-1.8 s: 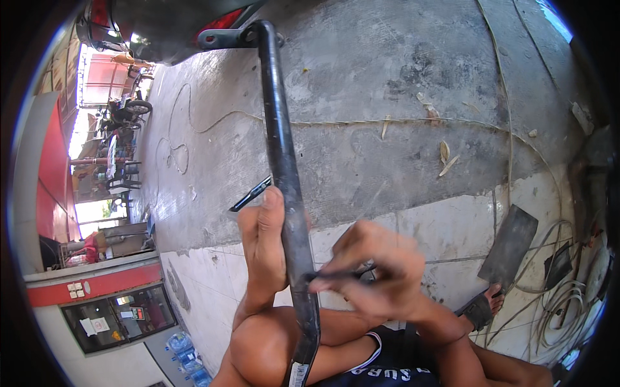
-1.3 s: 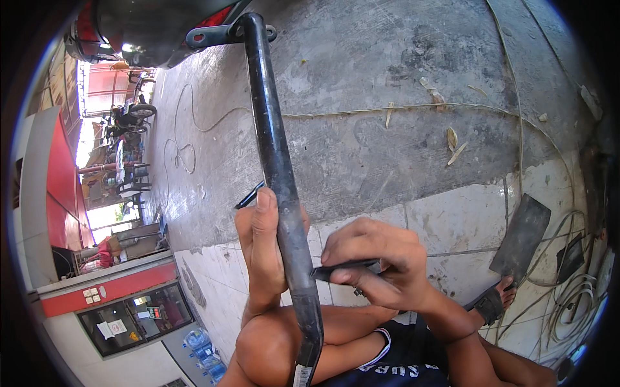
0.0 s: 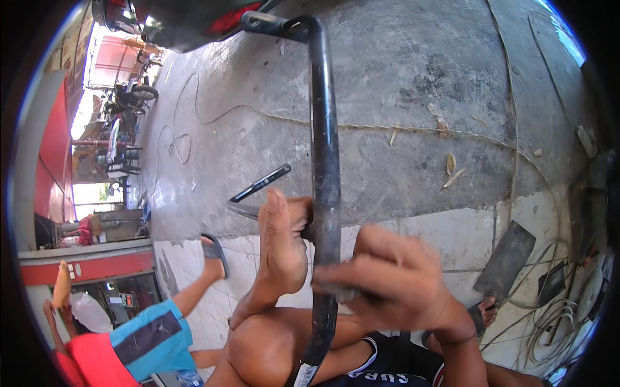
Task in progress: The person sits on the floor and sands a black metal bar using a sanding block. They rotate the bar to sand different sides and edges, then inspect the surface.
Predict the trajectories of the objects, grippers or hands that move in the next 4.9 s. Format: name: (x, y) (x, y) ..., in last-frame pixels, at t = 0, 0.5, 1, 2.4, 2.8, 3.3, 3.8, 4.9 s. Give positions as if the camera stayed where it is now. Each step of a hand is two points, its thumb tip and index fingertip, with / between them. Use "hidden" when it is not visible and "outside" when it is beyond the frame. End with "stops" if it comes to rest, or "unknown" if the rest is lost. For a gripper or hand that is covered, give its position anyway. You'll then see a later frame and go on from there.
black bent metal bar: (327, 208) (345, 204) (338, 206) (330, 205) (328, 207) (325, 209) (332, 210) (329, 222)
folded dark sandpaper: (341, 290) (352, 290) (348, 297) (400, 206) (402, 201) (393, 221) (373, 278) (345, 319)
left hand: (268, 188)/(321, 224) (308, 192)/(319, 233) (325, 188)/(318, 235) (316, 191)/(311, 230) unknown
right hand: (333, 287)/(318, 271) (336, 284)/(327, 271) (338, 294)/(323, 278) (401, 222)/(406, 210) (417, 235)/(415, 217) (384, 244)/(410, 211) (351, 315)/(343, 283) (331, 309)/(341, 302)

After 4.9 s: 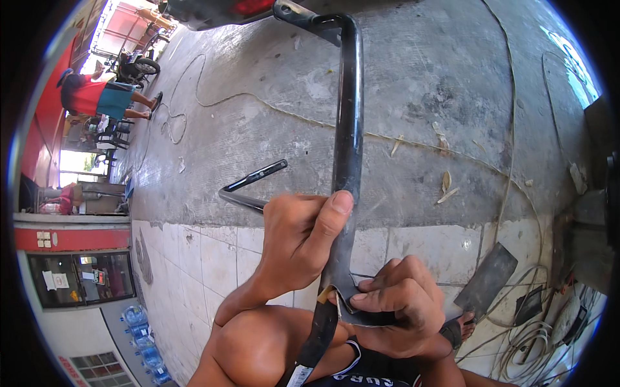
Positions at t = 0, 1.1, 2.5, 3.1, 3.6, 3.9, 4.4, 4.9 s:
black bent metal bar: (345, 208) (343, 197) (337, 199) (345, 194) (348, 190) (376, 187) (389, 185) (372, 188)
folded dark sandpaper: (356, 308) (359, 301) (342, 309) (391, 213) (372, 231) (372, 218) (396, 212) (400, 218)
left hand: (343, 187)/(327, 234) (335, 175)/(326, 223) (294, 176)/(323, 219) (335, 175)/(337, 213) (314, 212)/(338, 218) (338, 201)/(352, 226) (365, 198)/(351, 227) (346, 187)/(354, 213)
right hand: (339, 298)/(357, 289) (336, 292)/(352, 279) (326, 294)/(345, 287) (361, 189)/(396, 200) (362, 204)/(379, 212) (364, 203)/(383, 208) (377, 193)/(399, 197) (371, 192)/(399, 199)

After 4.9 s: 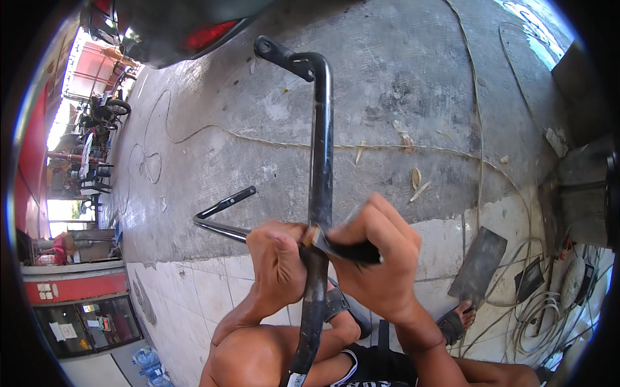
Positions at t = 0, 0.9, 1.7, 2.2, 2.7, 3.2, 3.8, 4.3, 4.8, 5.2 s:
black bent metal bar: (320, 221) (295, 224) (293, 223) (322, 215) (303, 226) (311, 225) (310, 228) (306, 230) stops
folded dark sandpaper: (347, 249) (321, 253) (302, 256) (332, 242) (420, 214) (381, 209) (364, 223) (370, 203) (362, 251) (374, 237)
left hand: (286, 230)/(312, 244) (247, 234)/(293, 239) (239, 223)/(285, 240) (291, 227)/(299, 253) (259, 227)/(294, 239) (275, 222)/(300, 236) (278, 225)/(290, 248) (323, 245)/(297, 250) (339, 250)/(313, 241) (339, 249)/(304, 254)
right hand: (315, 228)/(341, 231) (296, 239)/(315, 243) (295, 243)/(305, 243) (323, 234)/(336, 237) (401, 207)/(415, 192) (387, 206)/(383, 186) (373, 217)/(364, 185) (360, 227)/(380, 187) (337, 264)/(347, 212) (373, 220)/(372, 185)

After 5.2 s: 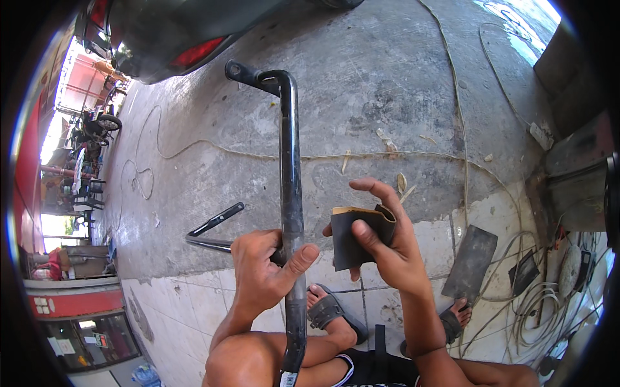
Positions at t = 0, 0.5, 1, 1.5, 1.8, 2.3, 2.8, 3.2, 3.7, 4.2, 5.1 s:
black bent metal bar: (293, 235) (298, 223) (281, 222) (279, 226) (284, 222) (287, 222) (288, 225) (277, 215) (278, 213) (281, 214) (288, 228)
folded dark sandpaper: (358, 237) (328, 250) (312, 243) (308, 253) (310, 249) (307, 249) (308, 255) (294, 242) (298, 237) (297, 233) (305, 257)
left hand: (325, 249)/(294, 257) (267, 237)/(293, 252) (253, 225)/(281, 248) (250, 229)/(280, 252) (255, 224)/(281, 254) (259, 217)/(282, 249) (253, 226)/(281, 253) (253, 219)/(281, 251) (254, 216)/(282, 252) (253, 221)/(283, 254) (252, 226)/(279, 253)
right hand: (356, 220)/(354, 188) (323, 274)/(303, 241) (318, 264)/(287, 234) (313, 269)/(283, 241) (312, 262)/(285, 236) (310, 263)/(284, 236) (307, 270)/(279, 240) (305, 265)/(281, 236) (304, 262)/(279, 236) (302, 259)/(283, 236) (299, 269)/(283, 245)

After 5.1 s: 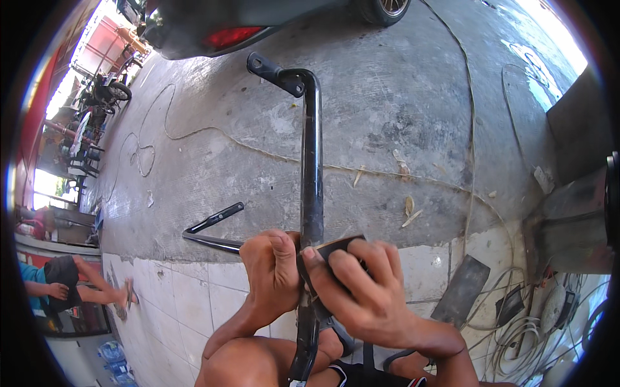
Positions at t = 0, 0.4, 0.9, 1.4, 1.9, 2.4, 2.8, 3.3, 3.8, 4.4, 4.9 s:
black bent metal bar: (312, 234) (298, 220) (296, 219) (299, 220) (299, 217) (296, 220) (305, 232) (281, 242) (266, 243) (265, 228) (264, 231)
folded dark sandpaper: (332, 266) (320, 248) (316, 247) (314, 245) (315, 243) (314, 246) (324, 260) (305, 272) (298, 275) (296, 257) (302, 259)
left hand: (280, 227)/(294, 258) (268, 224)/(295, 256) (266, 223)/(291, 255) (264, 227)/(296, 254) (266, 228)/(296, 255) (267, 224)/(297, 248) (270, 231)/(295, 250) (237, 234)/(284, 253) (204, 241)/(265, 256) (205, 237)/(267, 250) (200, 236)/(262, 249)
right hand: (322, 277)/(312, 251) (319, 272)/(308, 240) (316, 273)/(300, 239) (311, 272)/(299, 246) (317, 270)/(301, 240) (315, 269)/(303, 242) (318, 278)/(303, 248) (295, 285)/(292, 254) (281, 287)/(281, 256) (281, 274)/(285, 238) (277, 270)/(281, 238)

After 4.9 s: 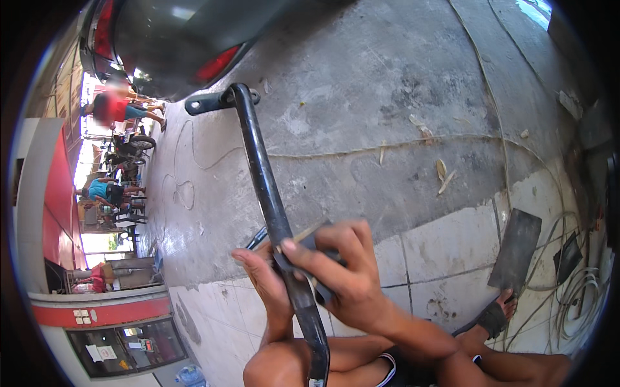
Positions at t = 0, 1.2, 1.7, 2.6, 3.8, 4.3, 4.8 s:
black bent metal bar: (280, 235) (272, 256) (281, 249) (293, 241) (285, 204) (284, 210) (289, 230)
folded dark sandpaper: (310, 255) (366, 233) (361, 234) (330, 252) (304, 235) (301, 239) (309, 248)
left hand: (221, 253)/(284, 252) (212, 260)/(280, 269) (224, 250)/(287, 259) (236, 243)/(303, 237) (240, 244)/(305, 244) (242, 244)/(303, 251) (245, 244)/(303, 257)
right hand: (292, 270)/(281, 241) (358, 229)/(345, 214) (371, 215)/(361, 213) (313, 255)/(311, 223) (298, 261)/(284, 220) (299, 264)/(280, 229) (305, 275)/(284, 244)

